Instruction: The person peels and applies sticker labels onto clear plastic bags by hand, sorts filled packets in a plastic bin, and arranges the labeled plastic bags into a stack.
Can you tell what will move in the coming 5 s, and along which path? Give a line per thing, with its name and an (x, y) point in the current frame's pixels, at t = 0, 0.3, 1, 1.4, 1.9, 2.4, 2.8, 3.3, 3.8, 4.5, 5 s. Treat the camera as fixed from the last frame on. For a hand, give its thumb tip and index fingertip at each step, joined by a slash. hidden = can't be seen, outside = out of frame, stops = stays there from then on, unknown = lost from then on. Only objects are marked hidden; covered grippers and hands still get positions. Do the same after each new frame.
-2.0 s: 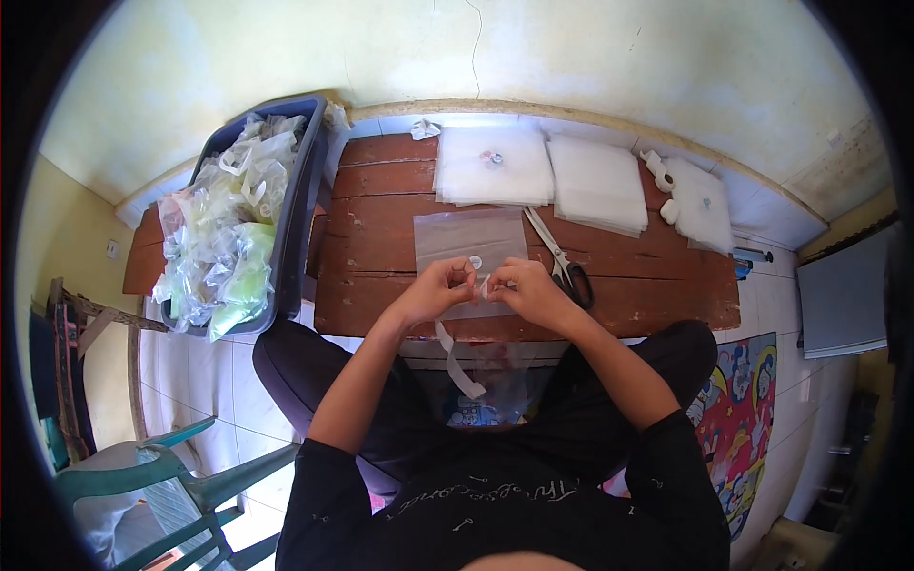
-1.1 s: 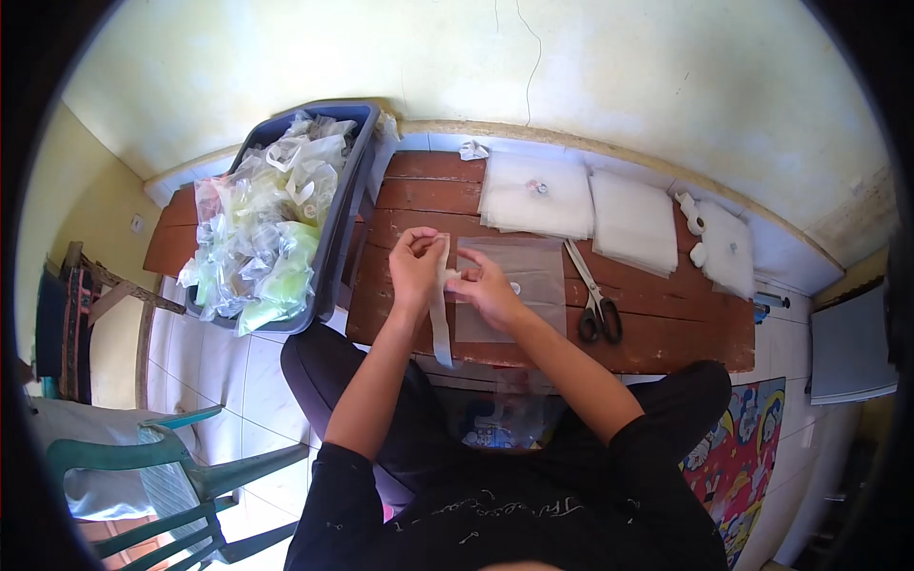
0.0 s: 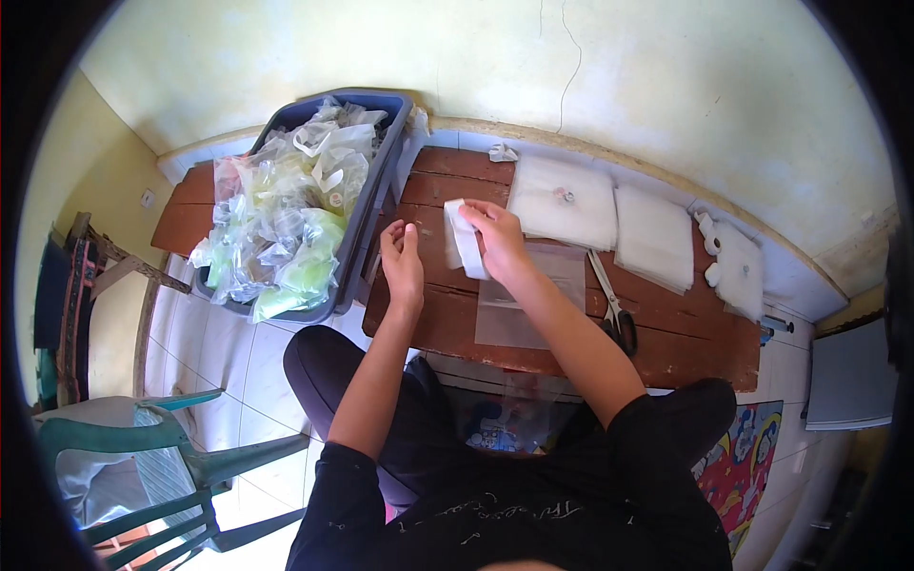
long white backing paper strip: (463, 240) (418, 225) stops
short folded strip of sticker labels: (455, 216) (449, 201) (486, 235) (534, 280) (545, 301) (514, 283) (512, 283) (529, 240) (563, 249) (589, 266) (632, 267)
clear plastic bag with round sticker: (534, 295) (534, 295) (534, 295) (534, 295) (534, 295) (534, 295) (533, 298) (565, 214) (551, 210) stops
left hand: (408, 225)/(403, 221) (430, 227)/(414, 219) (486, 245)/(475, 238) (534, 288)/(530, 281) (546, 304)/(547, 300) (513, 281)/(506, 281) (510, 281)/(506, 282) (531, 229)/(532, 232) (562, 243)/(561, 245) (589, 268)/(585, 264) (640, 261)/(632, 259)
right hand: (459, 210)/(456, 207) (449, 188)/(449, 187) (495, 237)/(490, 229) (541, 278)/(539, 277) (558, 292)/(555, 290) (566, 292)/(580, 270) (558, 280)/(567, 269) (600, 197)/(601, 197) (584, 242)/(587, 228) (625, 270)/(629, 257) (649, 276)/(652, 255)

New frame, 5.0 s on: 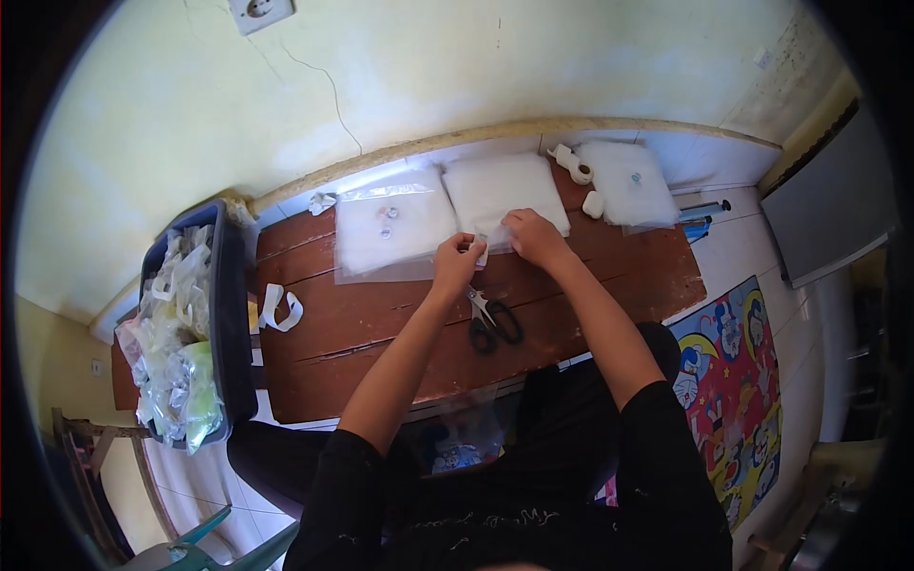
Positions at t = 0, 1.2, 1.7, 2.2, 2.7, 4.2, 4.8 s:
short folded strip of sticker labels: (480, 251) (481, 251) (443, 267) (359, 310) (313, 407) (319, 387) (318, 388)
bunch of clear plastic bags: (503, 194) (506, 195) (477, 208) (348, 229) (322, 344) (293, 359) (293, 359)
left hand: (484, 241)/(479, 242) (482, 246)/(481, 247) (441, 266)/(438, 247) (358, 311)/(350, 288) (309, 398)/(311, 393) (322, 381)/(326, 378) (322, 385)/(326, 385)
right hand: (511, 247)/(506, 223) (513, 224)/(512, 221) (485, 232)/(487, 220) (385, 255)/(376, 245) (347, 379)/(339, 372) (323, 378)/(313, 372) (324, 382)/(317, 379)

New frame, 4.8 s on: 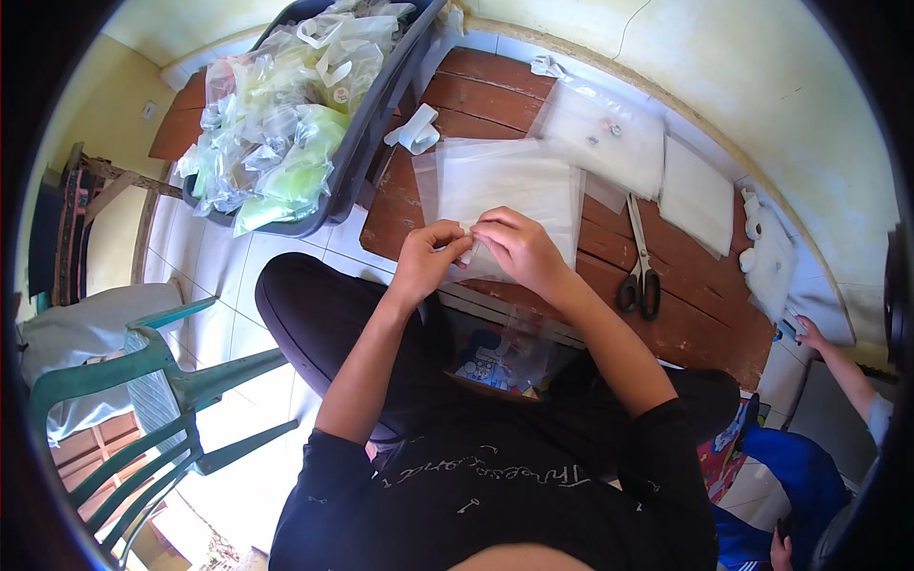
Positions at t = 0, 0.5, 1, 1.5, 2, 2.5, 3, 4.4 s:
short folded strip of sticker labels: (467, 243) (420, 211) (415, 195) (383, 196) stops
small round sticker: hidden (487, 211) (498, 206) (465, 218) (456, 207) (552, 176) (541, 176) (433, 175)
single clear plastic bag: hidden hidden hidden hidden (502, 203) (502, 203) (493, 208) (460, 194)
left hand: (469, 241)/(471, 244) (418, 212)/(414, 200) (416, 200)/(408, 185) (454, 219)/(447, 198) (451, 217)/(441, 194) (465, 225)/(448, 193) (468, 224)/(462, 199) (422, 201)/(416, 179)
right hand: (481, 241)/(478, 233) (490, 219)/(492, 212) (505, 215)/(503, 206) (479, 231)/(474, 217) (461, 208)/(461, 205) (538, 192)/(560, 172) (541, 188)/(547, 167) (440, 170)/(433, 175)

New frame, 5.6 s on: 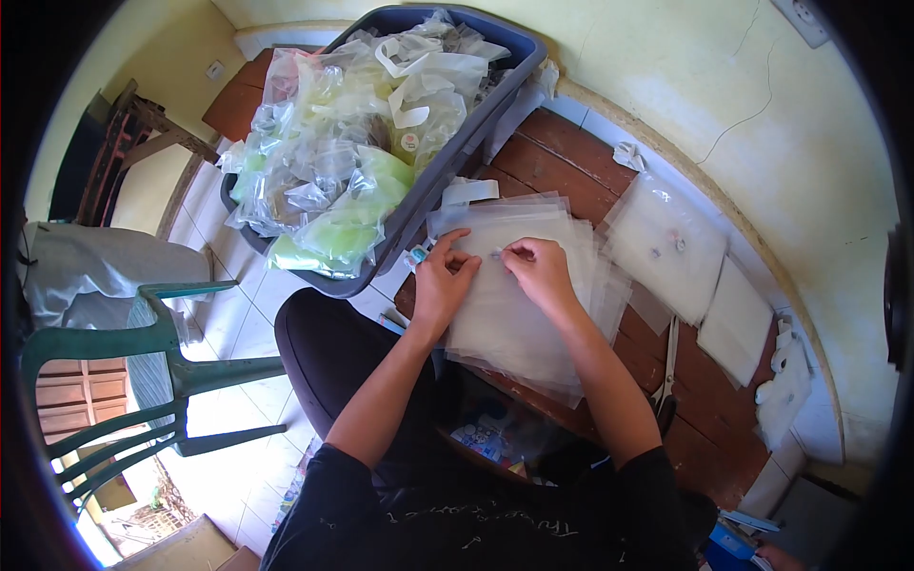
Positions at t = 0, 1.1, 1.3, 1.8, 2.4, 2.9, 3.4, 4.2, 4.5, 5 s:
small round sticker: (496, 256) (497, 266) (495, 266) (495, 267) (495, 267) (494, 266) (492, 263) (512, 258) (517, 265) (517, 265)
single clear plastic bag: (511, 283) (511, 283) (511, 283) (511, 283) (511, 283) (509, 280) (507, 269) (514, 262) (517, 278) (517, 278)
left hand: (477, 260)/(474, 246) (481, 282)/(491, 268) (481, 280)/(490, 267) (478, 281)/(488, 270) (481, 276)/(481, 260) (478, 275)/(474, 254) (474, 273)/(468, 253) (475, 279)/(479, 270) (482, 288)/(480, 280) (346, 212)/(342, 204)
right hand: (503, 253)/(505, 257) (500, 263)/(507, 268) (497, 268)/(509, 265) (504, 276)/(500, 271) (535, 265)/(558, 235) (542, 251)/(557, 220) (542, 247)/(538, 226) (557, 248)/(561, 220) (578, 248)/(596, 219) (457, 219)/(453, 206)

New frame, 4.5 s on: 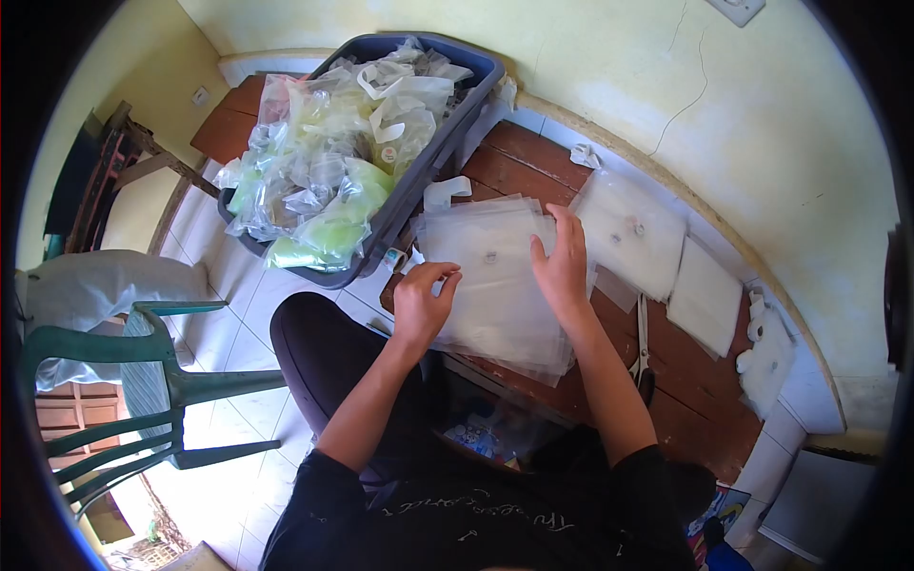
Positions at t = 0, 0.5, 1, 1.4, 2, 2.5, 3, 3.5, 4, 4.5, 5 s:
yellow filled packet: hidden hidden (303, 112) (303, 112) (294, 112) (302, 115) (365, 65) (340, 91) (365, 98) stops
clear greyish filled packet: hidden hidden hidden hidden hidden hidden hidden hidden (325, 95) (351, 97) (345, 82)
left hand: (457, 276)/(455, 268) (339, 209)/(336, 202) (330, 174)/(326, 169) (328, 175)/(326, 170) (326, 188)/(328, 185) (323, 186)/(326, 180) (285, 119)/(287, 107) (333, 132)/(333, 132) (332, 133)/(332, 133) (300, 124)/(286, 111) (304, 133)/(296, 137)
right hand: (539, 234)/(552, 207) (431, 213)/(428, 202) (371, 161)/(373, 158) (371, 165)/(373, 165) (308, 120)/(315, 92) (331, 110)/(330, 102) (402, 42)/(404, 36) (379, 68)/(373, 61) (324, 97)/(319, 87) (363, 94)/(363, 93) (331, 58)/(334, 56)

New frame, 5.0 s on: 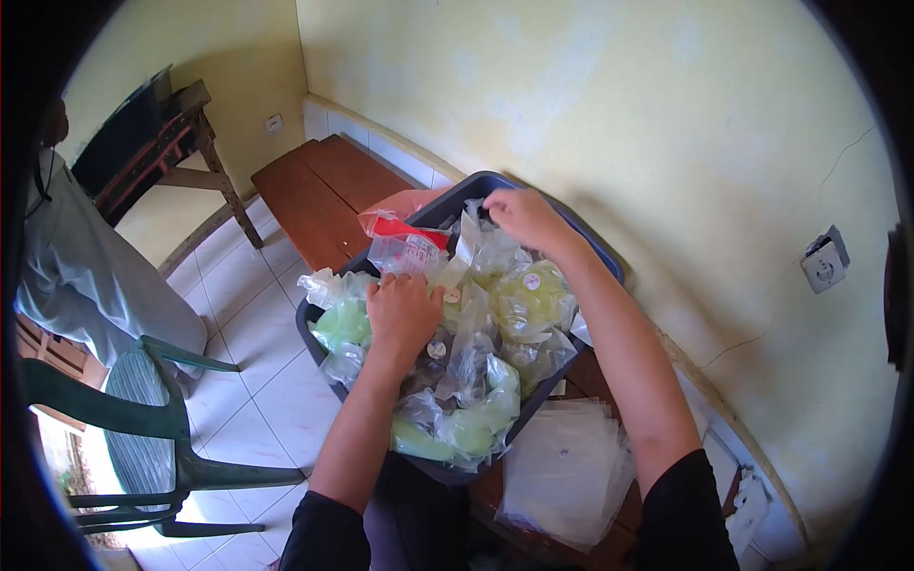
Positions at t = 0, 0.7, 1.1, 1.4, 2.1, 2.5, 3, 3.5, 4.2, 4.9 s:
yellow filled packet: (528, 298) (528, 298) (528, 298) (528, 298) (528, 298) (528, 298) (528, 298) (528, 298) (528, 298) (513, 262)
dark filled packet: hidden (457, 243) (469, 211) (500, 202) (515, 238) (508, 227) (514, 237) (514, 237) (514, 237) hidden
green filled packet: (483, 414) (483, 414) (483, 414) (483, 414) (483, 414) (483, 414) (483, 414) (483, 414) (489, 384) (503, 381)
left hand: (438, 293)/(421, 287) (440, 291)/(421, 290) (439, 290)/(420, 283) (440, 289)/(422, 282) (440, 288)/(423, 280) (441, 287)/(425, 280) (439, 285)/(428, 279) (477, 383)/(473, 373) (466, 436)/(458, 422) (476, 406)/(470, 374)
right hand: (491, 217)/(489, 209) (466, 244)/(465, 243) (488, 198)/(492, 200) (518, 170)/(512, 188) (509, 216)/(524, 227) (502, 246)/(497, 244) (523, 253)/(522, 241) (517, 365)/(516, 335) (507, 374)/(503, 361) (544, 268)/(535, 246)

